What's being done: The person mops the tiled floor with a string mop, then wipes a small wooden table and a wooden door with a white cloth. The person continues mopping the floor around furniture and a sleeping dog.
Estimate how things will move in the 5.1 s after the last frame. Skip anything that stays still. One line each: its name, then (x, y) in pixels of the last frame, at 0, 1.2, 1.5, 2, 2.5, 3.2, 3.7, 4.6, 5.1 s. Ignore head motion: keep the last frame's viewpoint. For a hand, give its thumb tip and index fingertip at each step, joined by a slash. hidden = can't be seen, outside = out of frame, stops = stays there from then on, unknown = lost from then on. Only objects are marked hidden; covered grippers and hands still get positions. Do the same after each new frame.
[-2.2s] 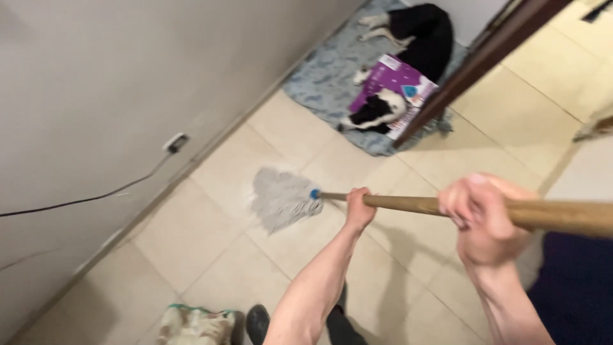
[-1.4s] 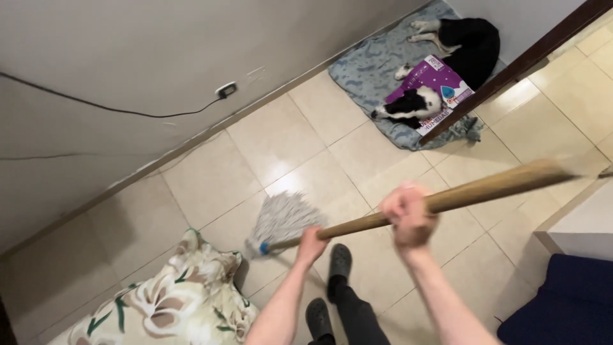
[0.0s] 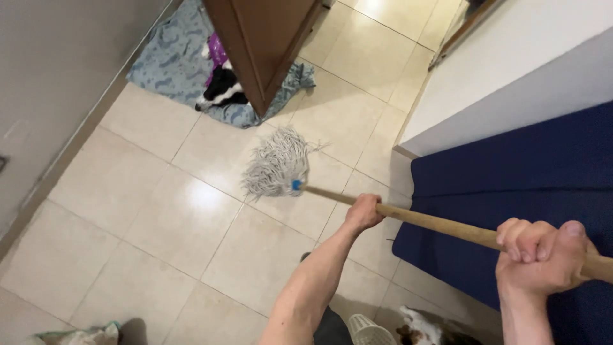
string mop with wooden handle: (385, 210) outside (287, 296) (451, 245) (384, 309) (390, 337) outside (353, 235) (354, 185)
white perforated plastic wastebasket: (370, 332) (370, 332) (370, 332) (370, 332) (370, 332) (370, 332) (370, 332) (384, 283) (403, 187)
left hand: (381, 212)/(380, 211) (229, 329)/(225, 331) (294, 268)/(291, 269) (444, 239)/(439, 234) (379, 283)/(376, 280) (385, 339)/(379, 335) outside (351, 245)/(348, 249) (355, 193)/(353, 198)
right hand: (571, 228)/(545, 263) outside (345, 334)/outside outside outside outside outside (367, 289)/(373, 283) (393, 215)/(398, 215)

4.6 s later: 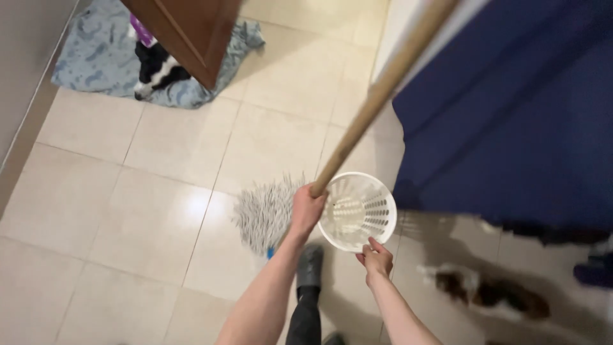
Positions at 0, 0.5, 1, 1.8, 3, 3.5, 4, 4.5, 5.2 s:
string mop with wooden handle: (324, 180) (318, 129) (310, 124) (270, 163) outside (451, 178) (450, 301) outside outside
white perforated plastic wastebasket: (356, 211) (382, 135) (392, 112) (373, 115) stops
left hand: (324, 193)/(322, 199) (321, 138)/(322, 146) (314, 132)/(316, 137) (289, 168)/(287, 170) (261, 293)/(268, 309) (417, 162)/(401, 166) (408, 246)/(404, 248) outside (465, 269)/(458, 268)
right hand: (364, 246)/(370, 239) (380, 162)/(387, 161) (385, 144)/(396, 138) (284, 6)/(297, 22) outside unknown

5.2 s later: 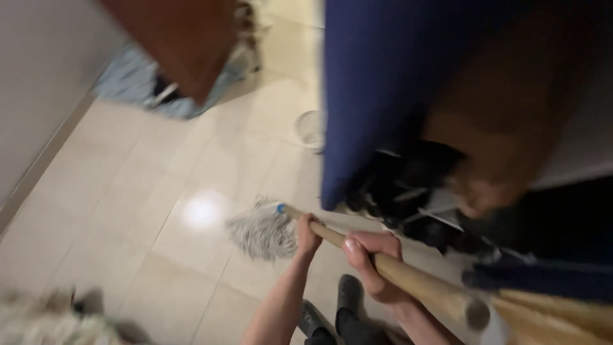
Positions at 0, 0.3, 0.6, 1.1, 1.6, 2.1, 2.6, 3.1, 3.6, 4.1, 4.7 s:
string mop with wooden handle: (324, 232) (373, 239) (345, 249) (313, 285) outside outside outside (329, 339) outside outside (233, 301)
left hand: (322, 223)/(317, 221) (360, 234)/(359, 233) (340, 246)/(337, 240) (304, 270)/(302, 268) (436, 341)/outside outside (384, 331)/(388, 322) (327, 310)/(324, 306) outside outside (258, 279)/(262, 283)
right hand: (347, 240)/(368, 267) (436, 258)/(447, 289) (418, 247)/(410, 282) (360, 290)/(356, 326) outside outside outside outside outside outside outside

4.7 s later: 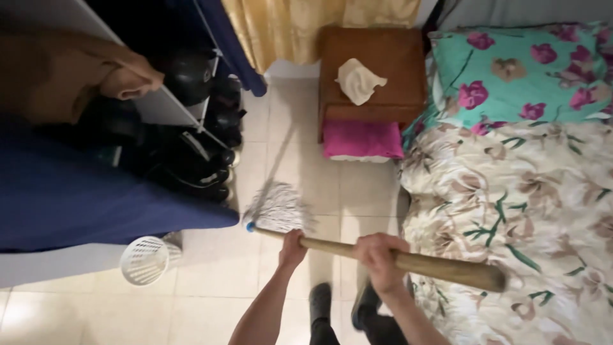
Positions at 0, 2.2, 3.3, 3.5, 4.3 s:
string mop with wooden handle: (310, 243) outside outside (319, 337) (395, 327)
left hand: (303, 242)/(306, 237) outside outside (301, 336)/(298, 335) (381, 318)/(380, 319)
right hand: (372, 240)/(374, 262) outside outside outside/(254, 342) (354, 336)/(338, 336)

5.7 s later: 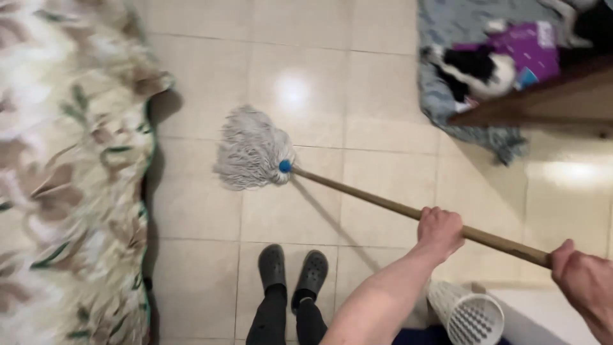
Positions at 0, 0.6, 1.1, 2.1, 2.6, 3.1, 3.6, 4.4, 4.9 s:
string mop with wooden handle: (414, 213) (254, 273) (236, 325) outside (243, 319) outside outside (63, 279) (130, 33)
left hand: (453, 234)/(450, 231) (290, 257)/(290, 253) (263, 310)/(266, 309) outside (261, 300)/(267, 297) (219, 294)/(221, 299) (149, 341)/outside (146, 245)/(142, 254) (182, 81)/(177, 81)
right hand: (570, 247)/(573, 268) (313, 221)/(341, 241) (286, 288)/(304, 293) outside/(214, 344) (279, 283)/(299, 284) outside outside outside outside

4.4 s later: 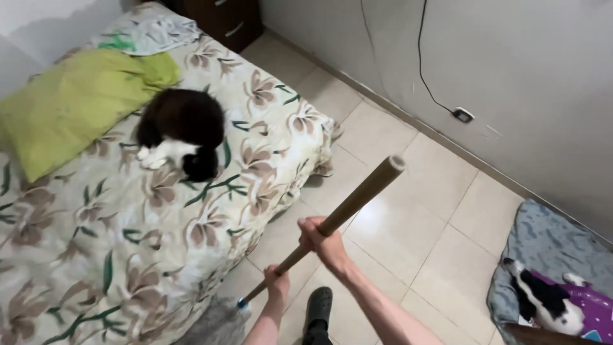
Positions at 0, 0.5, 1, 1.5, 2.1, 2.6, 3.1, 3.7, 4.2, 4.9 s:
string mop with wooden handle: (287, 263) (395, 185) (466, 129) (547, 128) (527, 121) (398, 113) (313, 80) (302, 71) (423, 98) (499, 206)
left hand: (286, 267)/(283, 271) (373, 199)/(371, 198) (428, 146)/(428, 146) (511, 156)/(516, 153) (501, 151)/(503, 152) (389, 136)/(389, 132) (304, 104)/(306, 102) (293, 95)/(293, 94) (408, 123)/(405, 124) (491, 211)/(492, 214)
right hand: (300, 224)/(316, 247) (432, 134)/(446, 154) (542, 65)/(542, 86) outside outside (481, 91)/(472, 103) (361, 61)/(355, 69) (347, 47)/(340, 52) (498, 67)/(489, 77) (600, 274)/(584, 270)

